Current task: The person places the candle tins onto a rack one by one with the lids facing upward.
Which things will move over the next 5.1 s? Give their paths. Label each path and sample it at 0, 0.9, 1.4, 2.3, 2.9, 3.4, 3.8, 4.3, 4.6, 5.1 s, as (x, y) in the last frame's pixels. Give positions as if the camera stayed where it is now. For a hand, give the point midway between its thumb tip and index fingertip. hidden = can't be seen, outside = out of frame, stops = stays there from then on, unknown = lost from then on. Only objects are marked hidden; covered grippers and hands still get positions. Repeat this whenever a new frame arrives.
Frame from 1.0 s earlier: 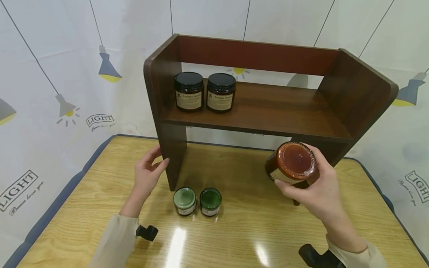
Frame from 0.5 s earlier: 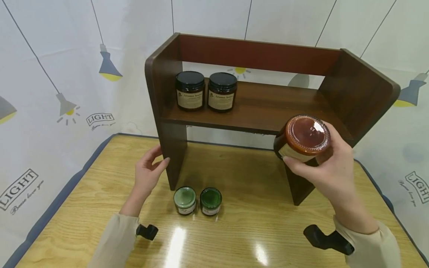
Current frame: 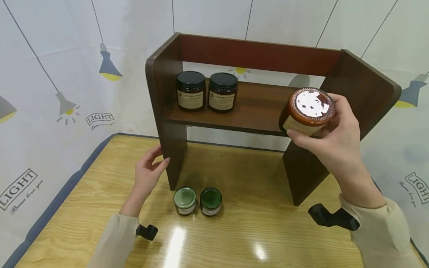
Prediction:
amber candle jar with tan label: (307, 112) (286, 96) (274, 93) (264, 96) (259, 97) (255, 95) stops
right hand: (297, 116) (285, 97) (273, 93) (262, 93) (257, 92) (255, 91) (254, 90) (270, 91) (274, 101) (274, 125)

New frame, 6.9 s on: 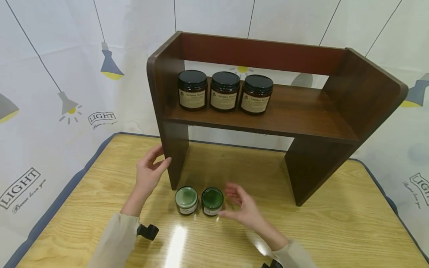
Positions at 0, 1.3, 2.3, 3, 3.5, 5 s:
dark green candle jar with white label: (212, 202) (212, 202) (221, 194) (240, 182) (256, 173) (298, 163)
right hand: (223, 195) (212, 200) (219, 193) (238, 181) (251, 174) (296, 160)

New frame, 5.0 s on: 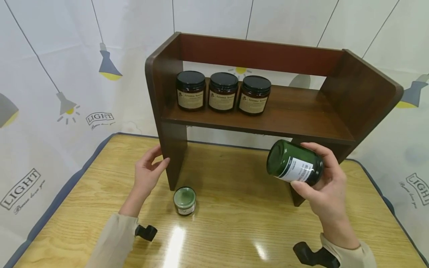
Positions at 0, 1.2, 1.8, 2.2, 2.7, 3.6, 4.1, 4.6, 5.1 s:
dark green candle jar with white label: (295, 163) (315, 133) (309, 110) (298, 104) (292, 102) (288, 100) stops
right hand: (294, 160) (314, 126) (308, 103) (296, 98) (290, 97) (291, 93) (300, 95) (306, 116) (289, 141)

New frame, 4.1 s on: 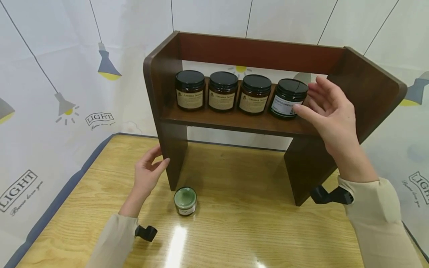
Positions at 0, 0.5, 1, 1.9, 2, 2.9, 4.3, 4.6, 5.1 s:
right hand: (301, 94) (307, 115) (290, 141) (255, 169) (252, 170) (227, 183) (198, 196) (193, 198) (190, 199)

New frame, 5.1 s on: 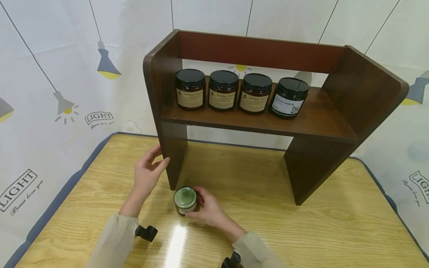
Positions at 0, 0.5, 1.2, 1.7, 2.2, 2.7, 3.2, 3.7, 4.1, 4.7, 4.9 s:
light green candle jar with white label: (186, 200) (186, 201) (187, 201) (189, 199) (195, 197) (207, 194) (220, 189) (237, 183) (243, 179) (264, 173) (270, 171)
right hand: (190, 198) (188, 197) (188, 198) (190, 196) (195, 195) (206, 192) (220, 188) (234, 180) (243, 176) (263, 166) (271, 164)

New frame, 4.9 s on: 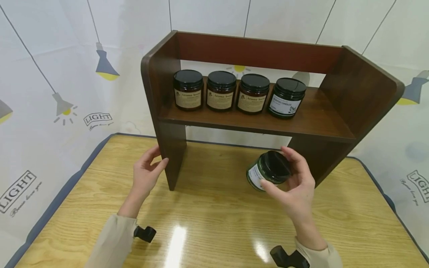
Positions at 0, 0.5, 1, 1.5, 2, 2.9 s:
light green candle jar with white label: (268, 171) (295, 163) (323, 141) (328, 122) (326, 114) (320, 107)
right hand: (269, 164) (293, 156) (324, 136) (329, 118) (326, 110) (322, 100)

